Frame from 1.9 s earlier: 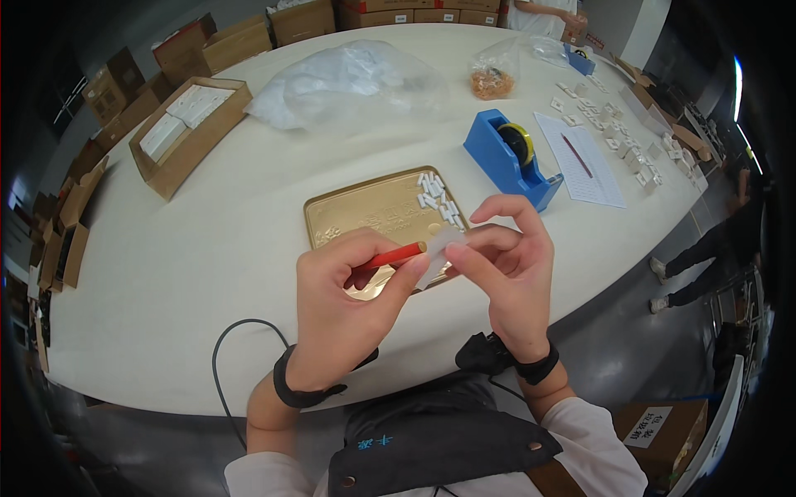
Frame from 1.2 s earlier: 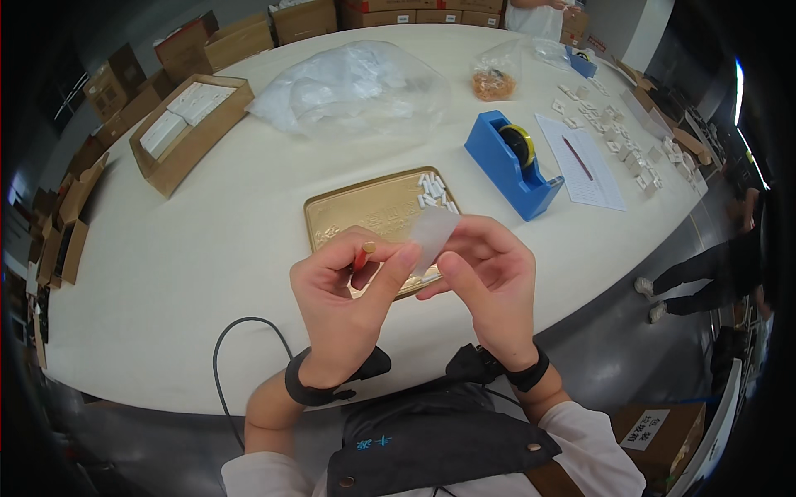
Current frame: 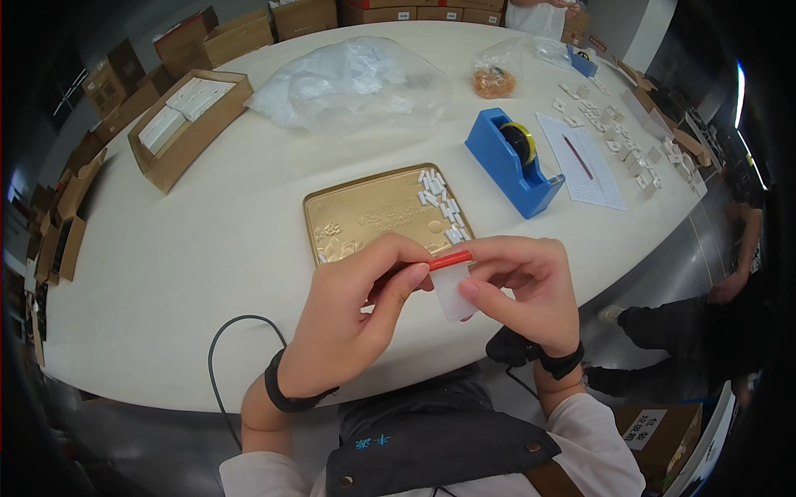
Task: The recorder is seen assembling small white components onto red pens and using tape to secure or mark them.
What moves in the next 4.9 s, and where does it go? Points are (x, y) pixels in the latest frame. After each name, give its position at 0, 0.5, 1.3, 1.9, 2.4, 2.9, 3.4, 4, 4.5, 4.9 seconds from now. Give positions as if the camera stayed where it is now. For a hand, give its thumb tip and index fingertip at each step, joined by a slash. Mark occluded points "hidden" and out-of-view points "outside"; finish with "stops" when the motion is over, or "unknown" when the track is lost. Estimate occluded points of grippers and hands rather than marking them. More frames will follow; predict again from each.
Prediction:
red pen: (433, 265) (438, 278) (424, 275) (426, 277) (416, 278) hidden hidden (432, 270) stops
small translucent white sheet: (454, 290) (458, 303) (454, 264) (459, 271) (466, 271) (468, 264) (461, 265) (465, 267) (466, 270) (458, 269)
left hand: (419, 271)/(428, 263) (427, 286)/(432, 284) (439, 281)/(438, 270) (436, 278)/(437, 242) (444, 277)/(442, 224) (443, 279)/(439, 225) (440, 275)/(433, 221) (442, 274)/(444, 221) (439, 272)/(453, 240) (443, 273)/(456, 235)
right hand: (469, 287)/(449, 252) (468, 287)/(463, 276) (456, 284)/(492, 228) (463, 280)/(495, 222) (463, 287)/(492, 247) (463, 278)/(497, 234) (461, 274)/(500, 225) (464, 276)/(500, 226) (468, 274)/(503, 227) (468, 274)/(501, 233)

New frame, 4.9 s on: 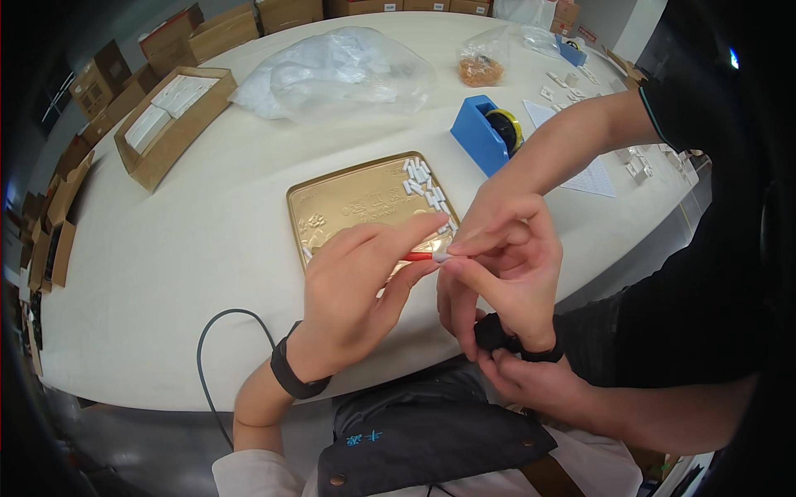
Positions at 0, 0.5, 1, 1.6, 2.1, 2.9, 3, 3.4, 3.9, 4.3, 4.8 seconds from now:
red pen: (418, 257) (431, 247) (413, 243) (415, 252) (434, 242) (521, 252) hidden hidden hidden hidden hidden
small translucent white sheet: (443, 257) (444, 245) (438, 241) (447, 254) (462, 241) (533, 258) (541, 259) stops
left hand: (428, 262)/(439, 221) (415, 248)/(418, 211) (429, 246)/(436, 204) (428, 257)/(427, 243) (440, 249)/(452, 221) (508, 259)/(530, 246) (512, 259)/(531, 249) (523, 259)/(534, 251) (518, 254)/(543, 248) stops
right hand: (453, 263)/(488, 220) (452, 253)/(472, 196) (455, 244)/(488, 199) (454, 259)/(494, 209) (471, 245)/(496, 207) (536, 264)/(549, 249) (538, 264)/(553, 249) (543, 263)/(563, 250) (546, 260)/(558, 248) stops

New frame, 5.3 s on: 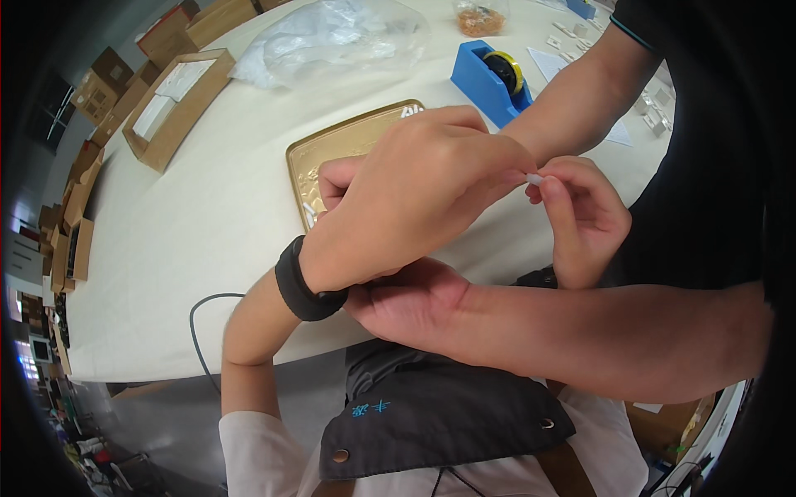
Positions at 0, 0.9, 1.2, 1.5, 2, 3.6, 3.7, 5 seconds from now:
red pen: hidden hidden hidden hidden (436, 188) hidden hidden (407, 179)
small translucent white sheet: (535, 179) (530, 174) (527, 174) (520, 173) (453, 191) (434, 193) (435, 192) (430, 181)
left hand: (502, 177)/(529, 165) (488, 166)/(526, 160) (495, 168)/(523, 161) (479, 166)/(513, 161) (434, 203)/(449, 170) (416, 204)/(413, 196) (417, 200)/(414, 192) (409, 184)/(409, 173)
right hand: (536, 185)/(543, 170) (537, 180)/(541, 165) (537, 179)/(539, 166) (531, 177)/(537, 153) (466, 197)/(510, 162) (443, 207)/(475, 182) (444, 204)/(475, 178) (559, 105)/(558, 104)

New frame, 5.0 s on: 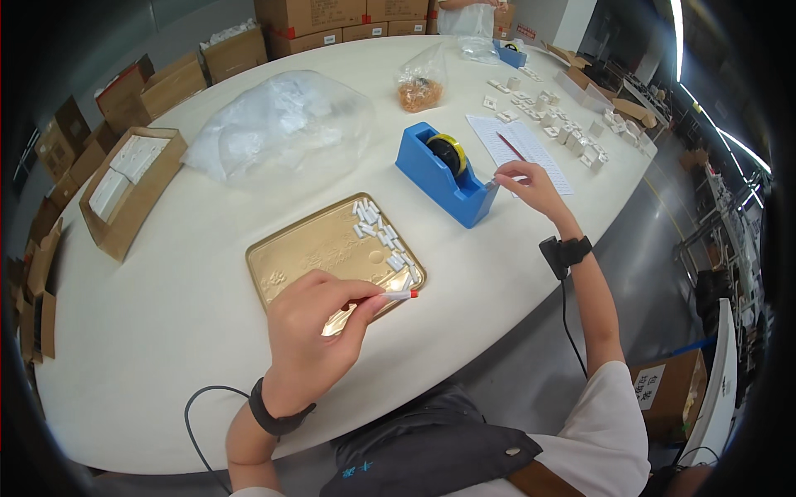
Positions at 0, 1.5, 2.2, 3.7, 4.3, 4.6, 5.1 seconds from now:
small translucent white sheet: (397, 296) (401, 299) (406, 299) (383, 289) (374, 286) (371, 285) (367, 280)
piece of clear tape: hidden hidden (495, 188) (390, 283) hidden hidden hidden
left hand: (378, 300)/(377, 292) (381, 304)/(380, 292) (384, 304)/(384, 292) (361, 296)/(361, 290) (356, 299)/(358, 296) (357, 298)/(352, 293) (354, 294)/(346, 292)
right hand: (501, 177)/(500, 176) (496, 183)/(506, 192) (502, 186)/(498, 189) (407, 293)/(406, 285) (392, 293)/(391, 287) (391, 290)/(390, 283) (383, 285)/(385, 274)

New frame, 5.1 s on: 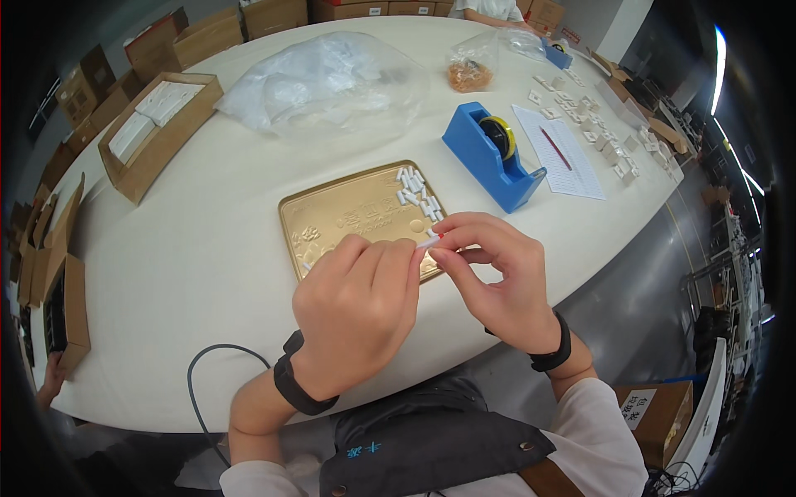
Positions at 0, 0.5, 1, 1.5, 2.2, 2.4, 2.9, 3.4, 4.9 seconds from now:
red pen: hidden (394, 256) (400, 254) (413, 244) (434, 227) (426, 219) (384, 249) (377, 256) (231, 211)
small translucent white sheet: (427, 245) (421, 249) (428, 244) (423, 245) (420, 235) (411, 227) (403, 238) hidden (247, 224)
left hand: (411, 258)/(405, 254) (405, 253)/(400, 249) (403, 253)/(401, 249) (408, 253)/(406, 249) (402, 249)/(401, 247) (392, 244)/(392, 238) (395, 243)/(392, 243) (409, 247)/(400, 236) (248, 206)/(216, 184)
right hand: (440, 253)/(445, 241) (444, 260)/(455, 235) (444, 250)/(453, 243) (445, 246)/(450, 239) (435, 244)/(442, 232) (433, 234)/(447, 223) (435, 249)/(433, 223) (428, 254)/(415, 231) (344, 118)/(349, 108)

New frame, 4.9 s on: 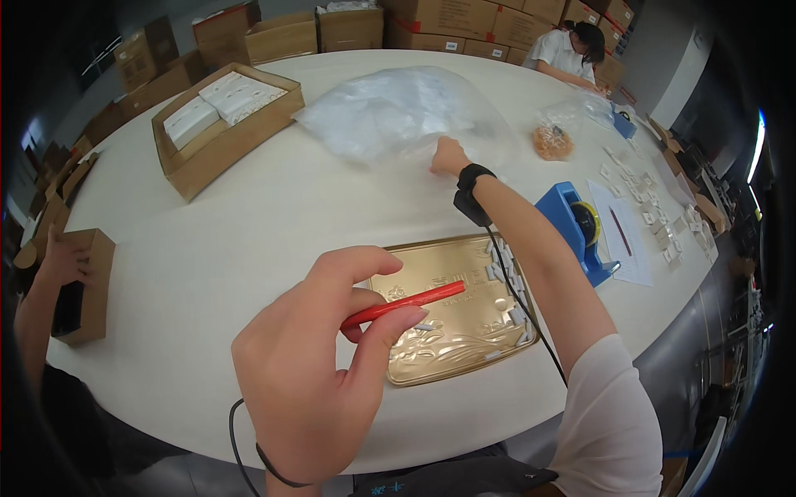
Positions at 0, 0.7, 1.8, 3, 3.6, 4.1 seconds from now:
red pen: (400, 304) (526, 313) (544, 351) (533, 357) (529, 355) (527, 353)
small translucent white sheet: hidden (566, 329) (582, 366) (577, 376) (575, 359) (576, 361)
left hand: (416, 299)/(389, 269) (544, 371)/(531, 282) (565, 378)/(549, 296) (568, 391)/(566, 336) (566, 369)/(549, 362) (569, 368)/(550, 367)
right hand: (438, 163)/(444, 153) (584, 332)/(581, 300) (584, 371)/(592, 357) (583, 371)/(596, 366) (596, 363)/(630, 323) (601, 360)/(627, 329)

